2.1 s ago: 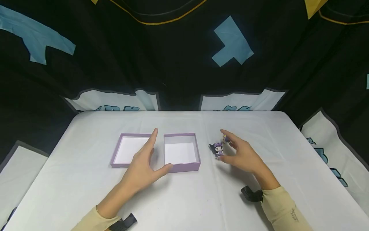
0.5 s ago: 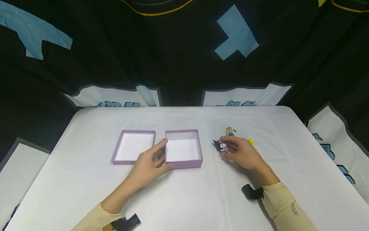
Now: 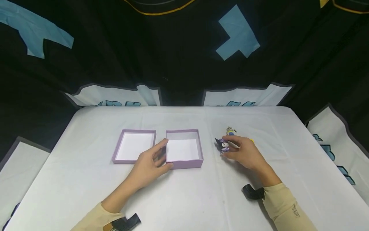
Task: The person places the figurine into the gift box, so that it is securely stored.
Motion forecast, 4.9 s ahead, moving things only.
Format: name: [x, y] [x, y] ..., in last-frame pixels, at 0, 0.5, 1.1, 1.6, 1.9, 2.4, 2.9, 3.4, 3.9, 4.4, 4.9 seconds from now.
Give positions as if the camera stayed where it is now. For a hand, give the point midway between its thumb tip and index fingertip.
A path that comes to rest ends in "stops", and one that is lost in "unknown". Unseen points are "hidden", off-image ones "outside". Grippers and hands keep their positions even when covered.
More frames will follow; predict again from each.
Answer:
purple and black Kuromi figurine: [224, 146] [219, 142] [208, 139] [194, 143] [187, 146] [177, 149] [175, 152] [174, 155] stops
right hand: [218, 147] [213, 143] [202, 140] [188, 144] [181, 148] [171, 151] [170, 154] [168, 154] [174, 149] [189, 139] [212, 130]

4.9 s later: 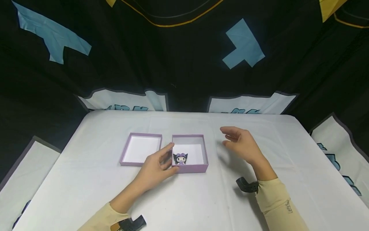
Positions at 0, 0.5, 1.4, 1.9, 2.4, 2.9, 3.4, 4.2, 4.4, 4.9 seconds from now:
small blue and yellow minion figurine: [235, 139] [235, 139] [234, 140] [235, 140] [230, 135] [217, 134] [203, 140] [189, 150] stops
right hand: [217, 135] [232, 131] [229, 138] [228, 138] [224, 133] [211, 133] [197, 139] [183, 150] stops

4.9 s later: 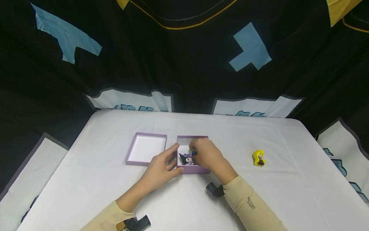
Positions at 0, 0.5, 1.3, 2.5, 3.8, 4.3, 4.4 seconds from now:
yellow-haired figurine: [259, 158] [259, 158] hidden [258, 158] [238, 153] [215, 153] [211, 152]
right hand: [188, 152] [189, 151] [222, 137] [254, 156] [234, 151] [212, 151] [208, 151]

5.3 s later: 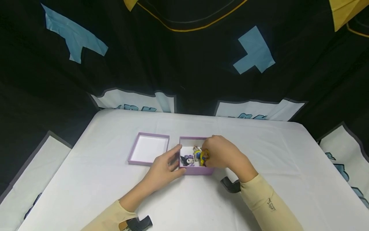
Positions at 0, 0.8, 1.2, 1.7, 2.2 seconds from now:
left hand: [179, 157] [180, 158] [170, 146] [133, 135] [136, 141]
right hand: [201, 159] [199, 160] [188, 141] [153, 156] [156, 156]

